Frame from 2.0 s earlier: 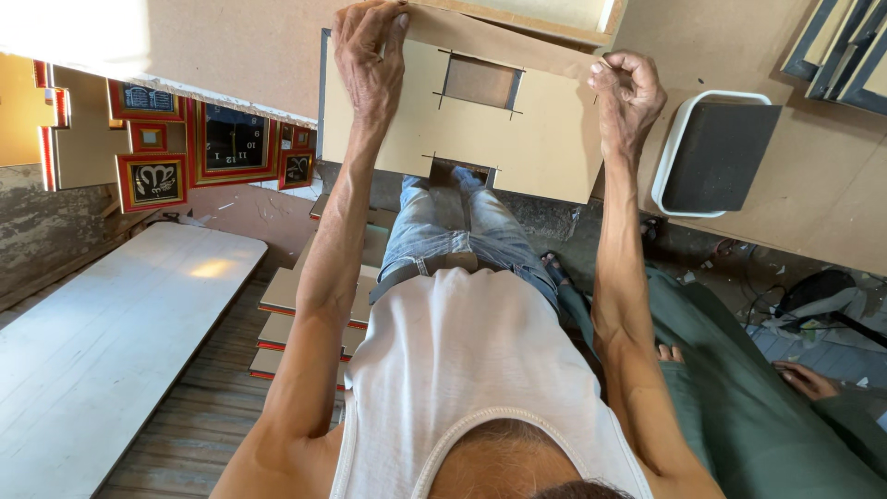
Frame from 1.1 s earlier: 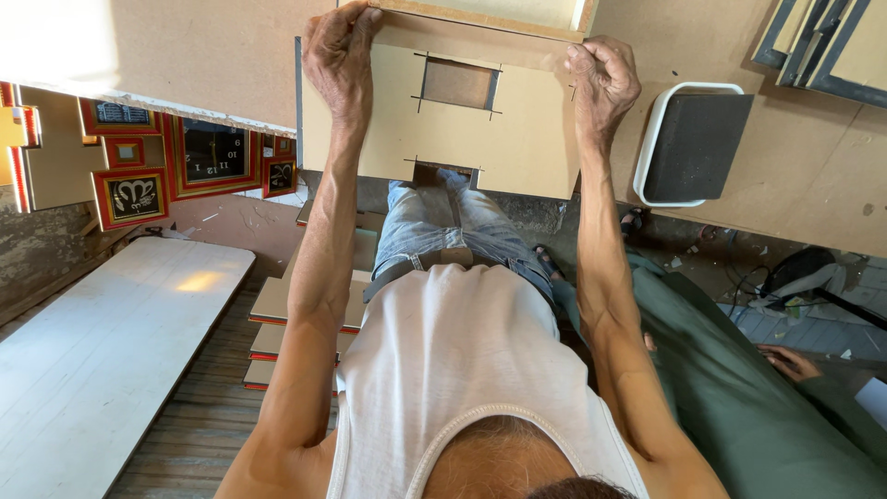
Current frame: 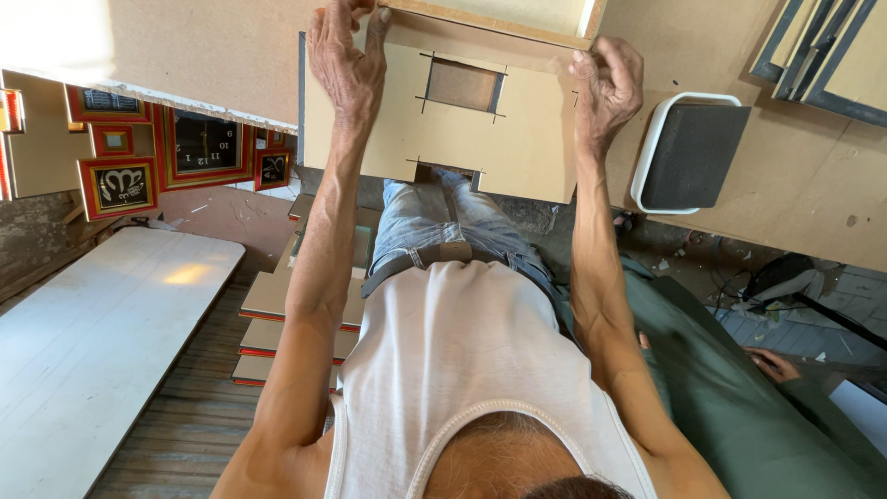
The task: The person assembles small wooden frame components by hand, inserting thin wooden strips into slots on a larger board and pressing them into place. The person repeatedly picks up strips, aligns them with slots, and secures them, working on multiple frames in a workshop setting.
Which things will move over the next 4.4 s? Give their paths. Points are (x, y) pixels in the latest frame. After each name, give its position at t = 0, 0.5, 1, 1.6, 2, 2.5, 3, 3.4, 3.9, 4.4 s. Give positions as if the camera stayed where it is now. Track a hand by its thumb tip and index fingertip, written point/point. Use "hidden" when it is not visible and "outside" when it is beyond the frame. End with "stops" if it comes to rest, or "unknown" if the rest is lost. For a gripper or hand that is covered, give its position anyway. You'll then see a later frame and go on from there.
left hand: (387, 8)/outside (407, 23)/outside (408, 22)/outside (407, 20)/outside (407, 23)/outside (409, 17)/outside (442, 35)/outside (416, 23)/(418, 2) (390, 14)/outside (443, 101)/(445, 37)
right hand: (580, 58)/(596, 43) (560, 50)/(571, 35) (561, 48)/(573, 34) (562, 45)/(572, 34) (563, 45)/(573, 33) (456, 22)/(470, 3) (545, 58)/(558, 36) (553, 60)/(568, 41) (588, 54)/(589, 34) (518, 117)/(532, 70)

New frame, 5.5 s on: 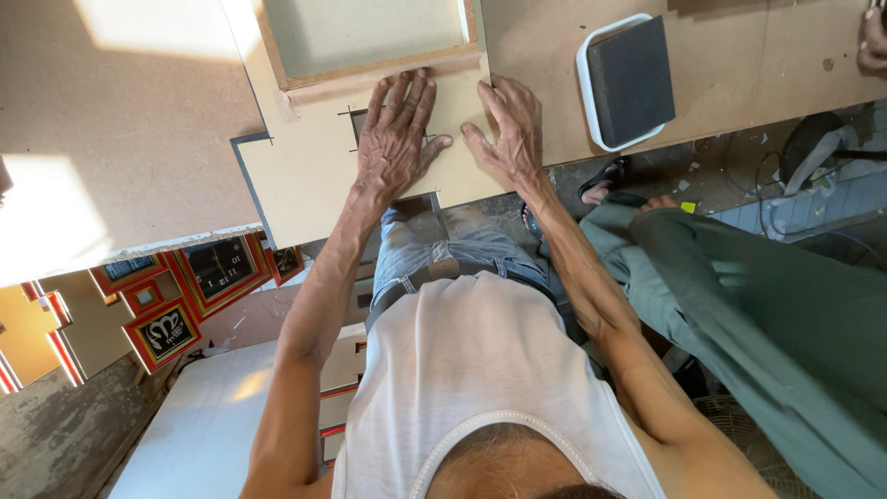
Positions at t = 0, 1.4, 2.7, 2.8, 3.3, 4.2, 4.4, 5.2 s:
brown paper tape strip: (381, 85) (352, 100) (338, 99) (340, 96) (332, 97) (345, 97) (348, 98) (403, 87)
left hand: (452, 137)/(431, 80) (457, 88)/(445, 59) (431, 86)/(436, 79) (438, 82)/(434, 78) (447, 82)/(447, 73) (453, 82)/(464, 49) (465, 89)/(461, 73) (396, 60)/(409, 31)
right hand: (469, 128)/(486, 83) (455, 109)/(459, 94) (456, 112)/(467, 90) (454, 112)/(464, 91) (456, 114)/(467, 88) (478, 77)/(472, 59) (508, 88)/(510, 63) (502, 103)/(519, 58)

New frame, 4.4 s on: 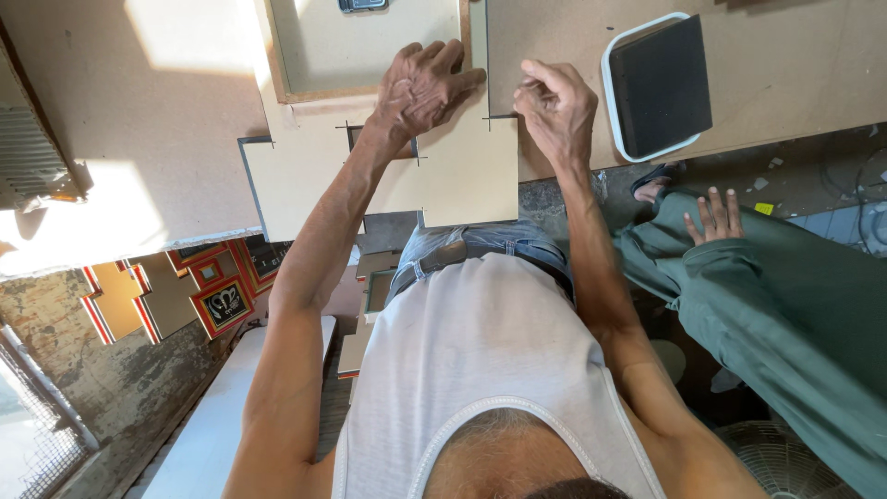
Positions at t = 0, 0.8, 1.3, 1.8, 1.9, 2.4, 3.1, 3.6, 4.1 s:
beige clock board with wooden box frame: (374, 100) (374, 100) (369, 118) (377, 126) (376, 123) (383, 118) (380, 111) (324, 101) (311, 32)
brown paper tape strip: (363, 104) (417, 91) (392, 84) (392, 92) (392, 91) (385, 94) (381, 92) (329, 105) hidden
left hand: (477, 91)/(473, 76) (411, 64)/(422, 36) (301, 77)/(307, 64) (303, 101)/(299, 79) (304, 101)/(298, 79) (308, 101)/(300, 78) (290, 85)/(286, 54) (242, 49)/(164, 26) (201, 12)/outside
right hand: (521, 89)/(522, 64) (517, 104)/(535, 57) (514, 119)/(520, 95) (514, 125)/(521, 99) (502, 118)/(511, 92) (454, 91)/(497, 41) (469, 95)/(512, 34) (424, 181)/(424, 136) (324, 246)/(295, 205)

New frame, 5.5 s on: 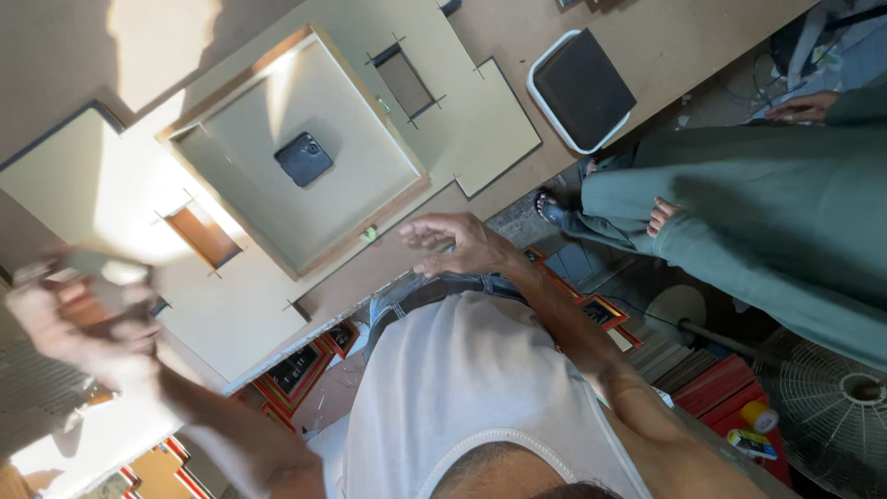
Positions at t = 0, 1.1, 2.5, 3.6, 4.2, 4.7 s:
brown paper tape strip: (104, 277) (575, 165) (535, 92) (532, 92) (542, 91) (541, 89)
left hand: (123, 264)/(18, 266) (576, 188)/(569, 145) (566, 170)/(588, 122) (528, 146)/(545, 80) (558, 158)/(557, 79) (567, 159)/(560, 75)
right hand: (422, 271)/(403, 229) (586, 182)/(586, 156) (615, 172)/(629, 155) (525, 157)/(558, 100) (547, 132)/(569, 95) (551, 113)/(565, 112)

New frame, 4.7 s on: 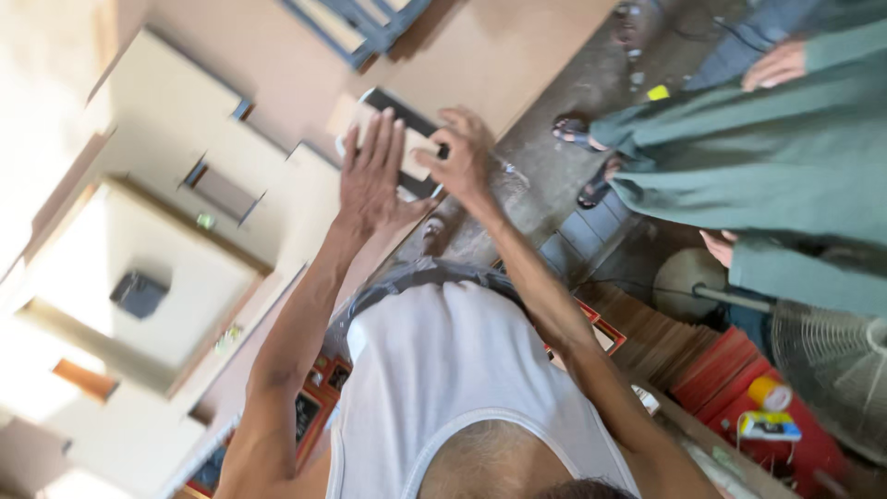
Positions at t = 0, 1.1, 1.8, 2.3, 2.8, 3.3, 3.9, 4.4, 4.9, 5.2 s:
brown paper tape strip: (388, 139) (384, 133) (411, 135) (427, 137) (450, 157) (453, 155) (459, 157) (449, 197) (326, 332) (261, 305)
white tray with black sponge: (396, 141) (396, 141) (396, 141) (396, 141) (396, 141) (396, 141) (408, 109) (406, 121) stops
left hand: (434, 201)/(395, 123) (446, 203)/(409, 123) (448, 194)/(420, 124) (429, 188)/(416, 116) (432, 175)/(431, 115) (448, 157)/(425, 97) (459, 125)/(410, 86) (463, 182)/(438, 105) (287, 368)/(283, 370) (224, 352)/(218, 359)
right hand: (413, 155)/(431, 148) (426, 158)/(445, 150) (467, 170)/(473, 171) (479, 187)/(484, 186) (508, 213)/(513, 216) (514, 211)/(519, 212) (507, 205)/(512, 204) (473, 233)/(487, 224) (357, 296)/(355, 283) (299, 254)/(304, 239)

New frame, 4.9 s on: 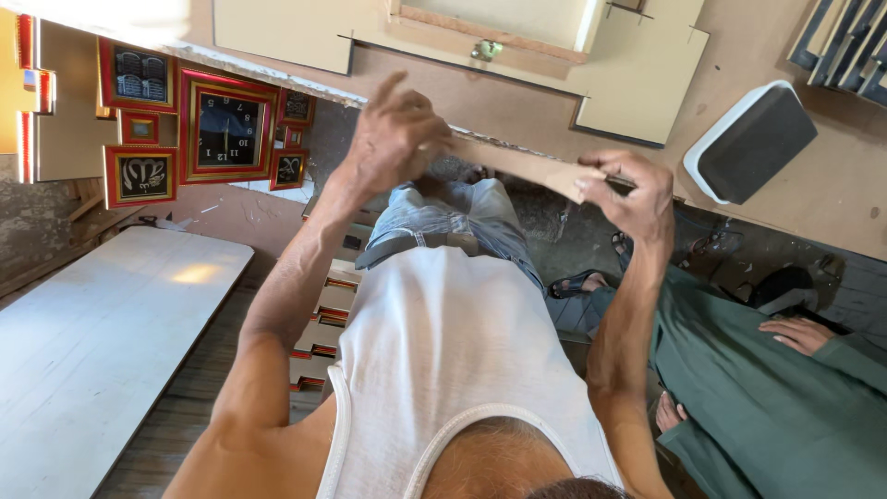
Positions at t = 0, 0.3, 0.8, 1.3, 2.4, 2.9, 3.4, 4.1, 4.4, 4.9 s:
brown paper tape strip: (520, 164) (489, 73) (484, 57) (480, 60) (488, 69) (488, 68) (479, 61) (483, 63) stops
left hand: (450, 139)/(444, 135) (411, 52)/(399, 48) (407, 29)/(390, 19) (403, 32)/(388, 22) (393, 35)/(391, 18) (402, 43)/(405, 20) (397, 34)/(406, 17) (410, 38)/(412, 13) (439, 55)/(435, 7) (433, 43)/(435, 5)
right hand: (584, 180)/(591, 170) (571, 92)/(584, 90) (570, 78)/(584, 80) (574, 78)/(587, 82) (576, 77)/(622, 53) (565, 73)/(572, 53) (553, 88)/(564, 50) (549, 66)/(552, 50) (534, 73)/(545, 40) (546, 68)/(555, 40)

